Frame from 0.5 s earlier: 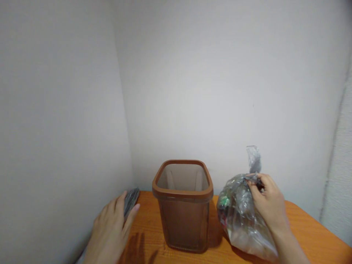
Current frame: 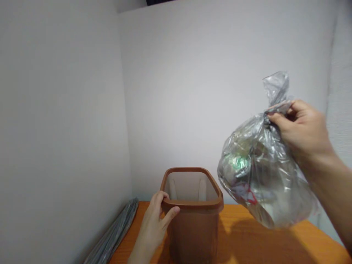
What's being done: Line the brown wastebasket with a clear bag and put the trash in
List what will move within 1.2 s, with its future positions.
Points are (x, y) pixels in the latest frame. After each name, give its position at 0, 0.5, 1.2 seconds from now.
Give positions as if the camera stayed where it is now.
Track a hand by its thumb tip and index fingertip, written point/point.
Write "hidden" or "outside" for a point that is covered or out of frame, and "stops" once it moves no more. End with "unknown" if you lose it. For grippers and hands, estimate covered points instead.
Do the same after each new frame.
knotted clear bag of trash: (265, 170) (183, 165) (188, 188)
left hand: (176, 205)/(170, 202) (174, 205)/(169, 202) (184, 178)/(183, 179)
right hand: (269, 113)/(271, 114) (194, 131)/(196, 131) (187, 168)/(187, 164)

